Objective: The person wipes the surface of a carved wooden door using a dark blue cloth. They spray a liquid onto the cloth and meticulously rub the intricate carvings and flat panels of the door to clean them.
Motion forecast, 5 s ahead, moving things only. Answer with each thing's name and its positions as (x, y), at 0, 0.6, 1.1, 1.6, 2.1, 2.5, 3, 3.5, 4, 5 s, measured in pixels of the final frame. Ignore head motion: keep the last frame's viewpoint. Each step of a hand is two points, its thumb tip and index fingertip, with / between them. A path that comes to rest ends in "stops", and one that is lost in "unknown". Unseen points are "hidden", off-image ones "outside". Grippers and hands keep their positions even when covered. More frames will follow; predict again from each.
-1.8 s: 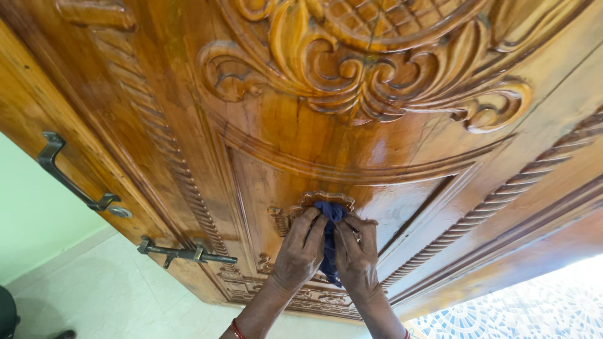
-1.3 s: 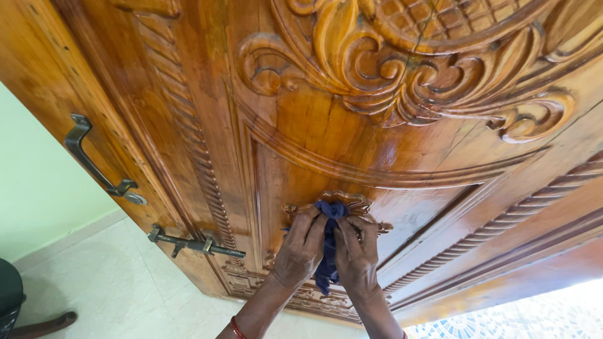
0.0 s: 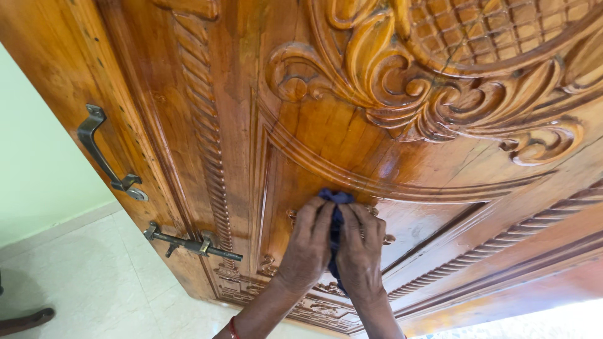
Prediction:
dark blue cloth: (336, 229) (329, 220) (328, 228) (325, 234) (323, 239) (332, 221) (325, 235) (324, 247) (338, 248) (342, 244)
left hand: (332, 227)/(332, 204) (329, 223)/(324, 200) (324, 228)/(326, 202) (319, 238)/(323, 212) (317, 241)/(323, 218) (327, 227)/(326, 196) (322, 233)/(319, 205) (321, 248)/(320, 226) (332, 248)/(337, 222) (337, 250)/(337, 227)
right hand: (343, 223)/(344, 208) (332, 220)/(336, 201) (339, 225)/(339, 206) (333, 230)/(334, 213) (332, 237)/(332, 222) (338, 224)/(339, 201) (334, 230)/(334, 207) (333, 244)/(336, 230) (348, 241)/(353, 229) (353, 239)/(354, 225)

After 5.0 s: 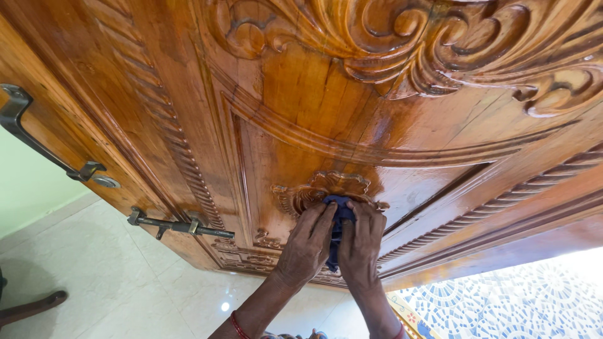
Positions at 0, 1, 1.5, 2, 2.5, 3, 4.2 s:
dark blue cloth: (338, 224) (330, 229) (325, 225) (322, 227) (311, 241) (291, 204) (309, 256)
left hand: (333, 231)/(332, 206) (324, 230)/(325, 201) (320, 227)/(319, 199) (316, 224)/(316, 200) (304, 234)/(297, 206) (306, 215)/(303, 192) (311, 237)/(309, 220)
right hand: (350, 218)/(351, 203) (341, 219)/(343, 203) (334, 218)/(334, 201) (333, 222)/(327, 198) (326, 233)/(319, 212) (359, 209)/(378, 185) (328, 233)/(322, 218)

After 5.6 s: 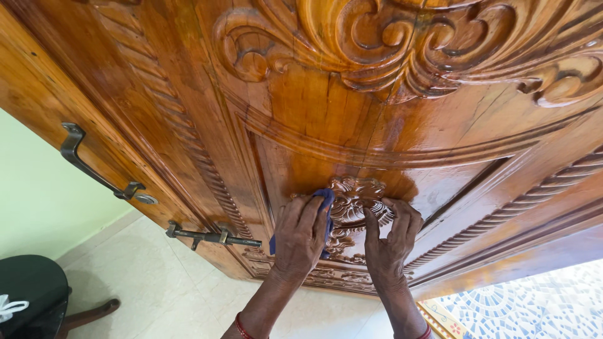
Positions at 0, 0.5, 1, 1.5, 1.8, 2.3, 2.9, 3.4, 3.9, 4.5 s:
dark blue cloth: (313, 218) (302, 218) (281, 217) (310, 234) (307, 209) (271, 187) (257, 192) (237, 174) (253, 202) (292, 224)
left hand: (326, 211)/(320, 197) (304, 211)/(297, 201) (305, 215)/(298, 201) (299, 216)/(311, 210) (268, 203)/(278, 195) (251, 206)/(258, 196) (241, 210)/(240, 195) (223, 207)/(226, 185) (237, 210)/(232, 198) (281, 229)/(278, 217)
right hand: (367, 211)/(386, 201) (368, 214)/(387, 203) (370, 213)/(387, 201) (318, 241)/(329, 216) (309, 201)/(312, 185) (273, 174)/(270, 162) (255, 180)/(254, 169) (244, 166)/(236, 156) (244, 211)/(232, 191) (280, 226)/(280, 219)

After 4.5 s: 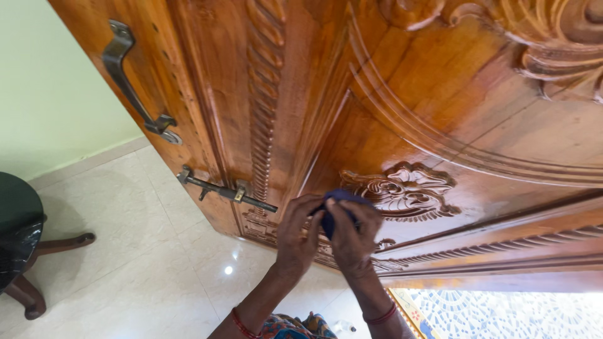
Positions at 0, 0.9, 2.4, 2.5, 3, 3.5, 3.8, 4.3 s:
dark blue cloth: (339, 212) (366, 230) (424, 235) (430, 238) (492, 231) (476, 239) (580, 233) (509, 254)
left hand: (321, 213)/(320, 200) (354, 223)/(357, 215) (404, 206)/(396, 181) (404, 208)/(393, 181) (402, 214)/(386, 174) (397, 217)/(380, 174) (395, 214)/(379, 171) (392, 208)/(375, 168)
right hand: (324, 211)/(329, 205) (367, 225)/(368, 214) (439, 231)/(447, 224) (443, 235)/(448, 229) (521, 233)/(529, 227) (501, 236)/(512, 233) outside (547, 250)/(557, 251)

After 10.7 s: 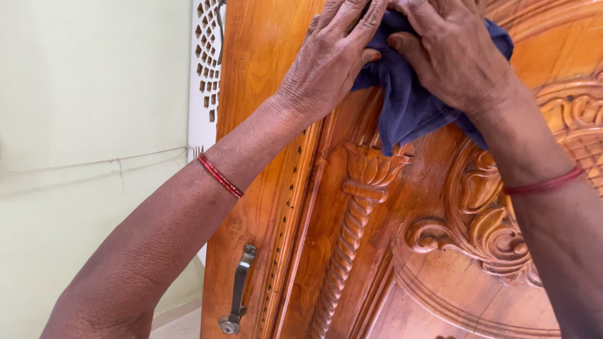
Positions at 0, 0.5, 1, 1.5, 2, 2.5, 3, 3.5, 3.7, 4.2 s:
dark blue cloth: (424, 80) (390, 133) (382, 185) (383, 223) (390, 203) (378, 223) (358, 263) (342, 226) (332, 219) (315, 264)
left hand: (373, 54)/outside (333, 106)/(351, 68) (327, 170)/(338, 137) (339, 223)/(343, 183) (333, 183)/(352, 148) (332, 208)/(349, 174) (327, 255)/(335, 226) (310, 215)/(316, 185) (299, 209)/(306, 178) (289, 258)/(290, 232)

